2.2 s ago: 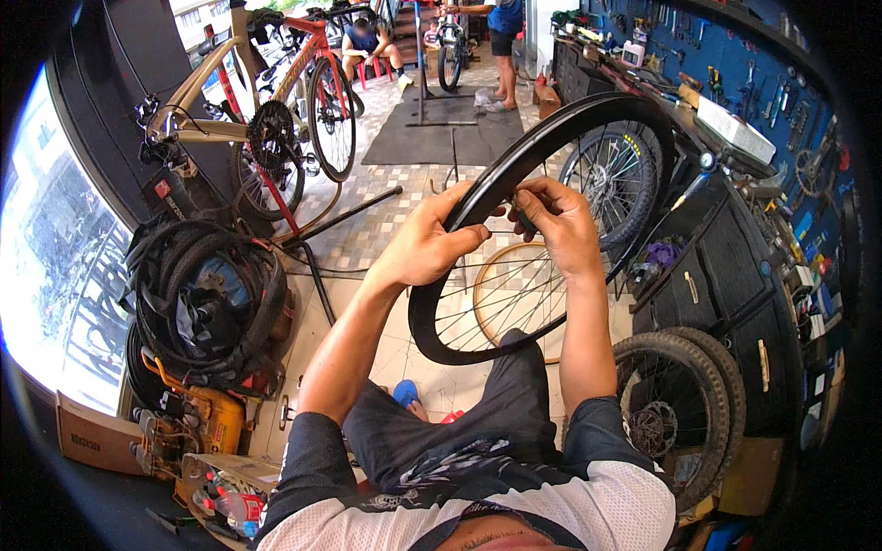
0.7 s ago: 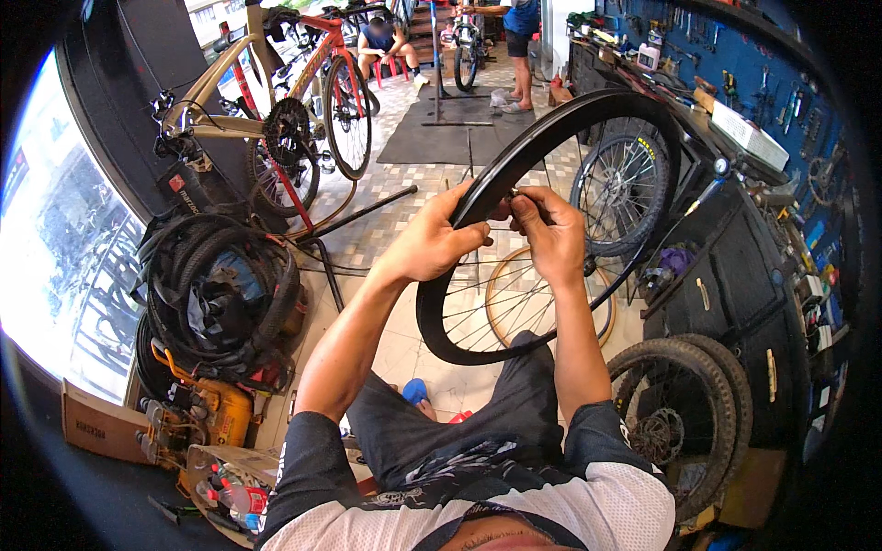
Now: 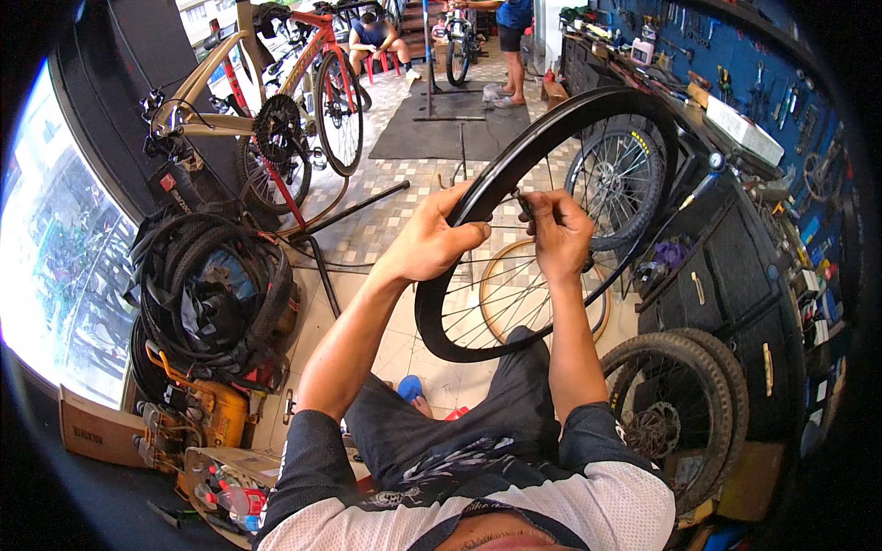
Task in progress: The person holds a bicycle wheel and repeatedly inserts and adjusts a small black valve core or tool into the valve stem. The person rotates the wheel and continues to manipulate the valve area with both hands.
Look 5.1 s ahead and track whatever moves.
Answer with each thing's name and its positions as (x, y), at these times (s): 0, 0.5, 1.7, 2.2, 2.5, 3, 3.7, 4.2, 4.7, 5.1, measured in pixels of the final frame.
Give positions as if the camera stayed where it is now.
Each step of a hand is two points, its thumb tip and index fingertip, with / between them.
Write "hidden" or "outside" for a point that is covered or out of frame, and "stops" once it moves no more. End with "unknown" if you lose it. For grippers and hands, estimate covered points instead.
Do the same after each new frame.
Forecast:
small black spoke wrench: (525, 205) (524, 204) (520, 205) (514, 197) (532, 177) (560, 147) (559, 149) (560, 170) (557, 172) (516, 189)
left hand: (483, 229)/(496, 204) (486, 231)/(502, 196) (483, 232)/(499, 203) (483, 233)/(495, 198) (476, 231)/(493, 195) (467, 238)/(492, 200) (465, 245)/(486, 202) (483, 268)/(502, 225) (481, 277)/(498, 234) (475, 231)/(467, 169)
right hand: (522, 199)/(526, 197) (530, 192)/(534, 187) (512, 213)/(519, 197) (516, 194)/(527, 207) (545, 179)/(546, 191) (561, 138)/(561, 135) (558, 139)/(563, 139) (561, 157)/(565, 162) (559, 160)/(566, 171) (514, 184)/(523, 184)

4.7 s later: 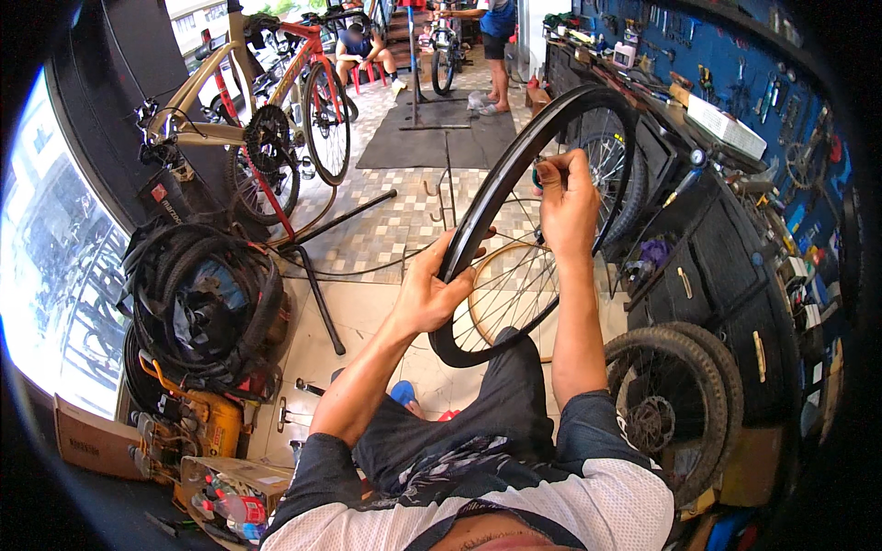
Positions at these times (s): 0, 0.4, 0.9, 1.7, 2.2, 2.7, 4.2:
small black spoke wrench: (539, 172) (500, 189) (500, 200) (504, 201) (501, 198) (493, 197) (574, 171)
left hand: (468, 274)/(483, 233) (461, 228)/(452, 171) (478, 204)/(487, 170) (474, 217)/(486, 192) (475, 214)/(482, 193) (472, 207)/(477, 190) (460, 219)/(476, 189)
right hand: (540, 160)/(548, 171) (498, 184)/(507, 184) (497, 197)/(505, 190) (485, 208)/(508, 197) (505, 202)/(517, 191) (502, 197)/(515, 177) (564, 175)/(571, 163)

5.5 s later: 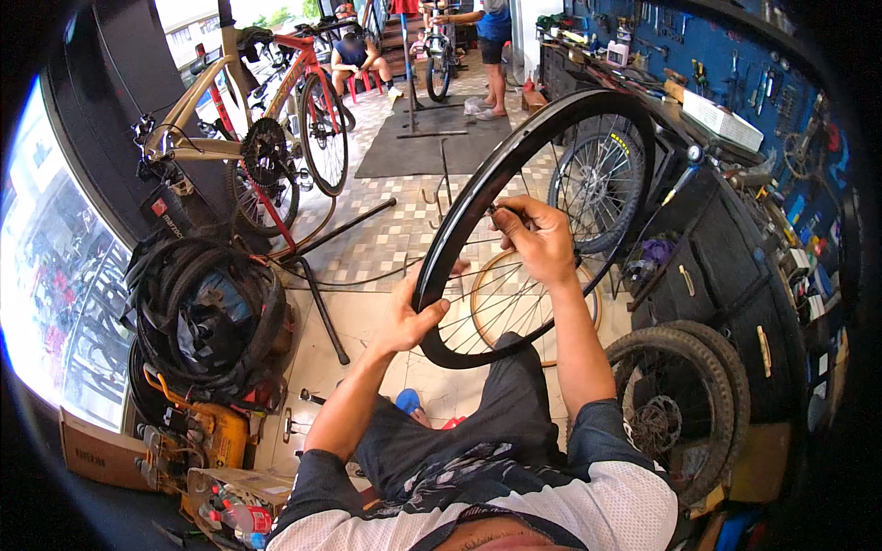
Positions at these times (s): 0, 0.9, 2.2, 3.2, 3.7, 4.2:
small black spoke wrench: (496, 216) (484, 223) (500, 217) (500, 216) (501, 218) (516, 220)
left hand: (447, 301)/(454, 261) (461, 247)/(471, 213) (474, 243)/(483, 217) (476, 236)/(486, 204) (475, 242)/(484, 219) (472, 246)/(487, 212)
right hand: (496, 215)/(492, 210) (480, 235)/(486, 206) (504, 218)/(514, 202) (506, 213)/(511, 204) (507, 218)/(503, 216) (518, 212)/(529, 226)

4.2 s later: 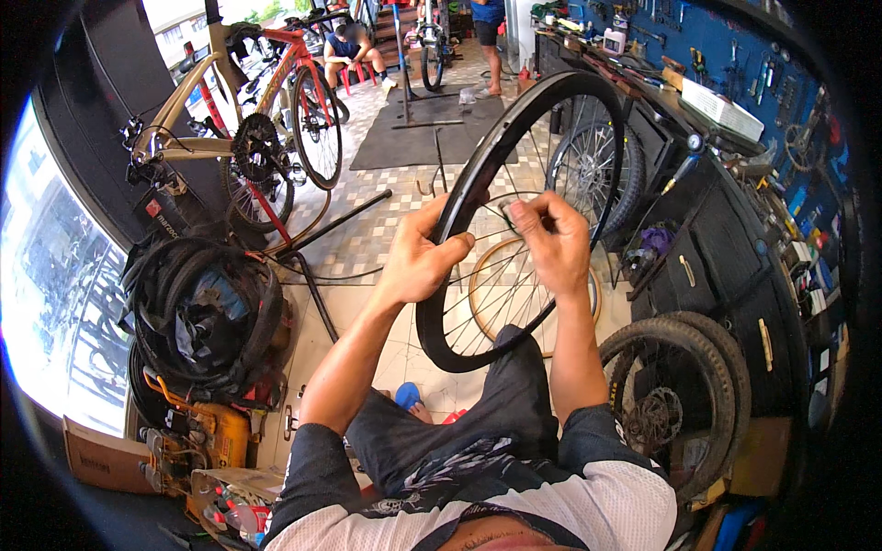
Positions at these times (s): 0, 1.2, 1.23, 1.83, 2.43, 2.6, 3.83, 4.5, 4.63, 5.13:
small black spoke wrench: (510, 214) (511, 200) (509, 201) (462, 223) (466, 210) (460, 209) (478, 212) (475, 209) (471, 207) (459, 209)
left hand: (465, 242)/(479, 206) (451, 302)/(465, 245) (450, 302)/(461, 240) (428, 254)/(451, 202) (424, 237)/(448, 188) (423, 235)/(442, 196) (435, 230)/(453, 200) stops
right hand: (512, 206)/(524, 220) (510, 195)/(510, 190) (505, 198)/(506, 192) (452, 226)/(463, 216) (443, 235)/(469, 195) (450, 230)/(472, 195) (456, 223)/(471, 200) (462, 220)/(480, 187) (477, 193)/(480, 188) (458, 207)/(486, 216)

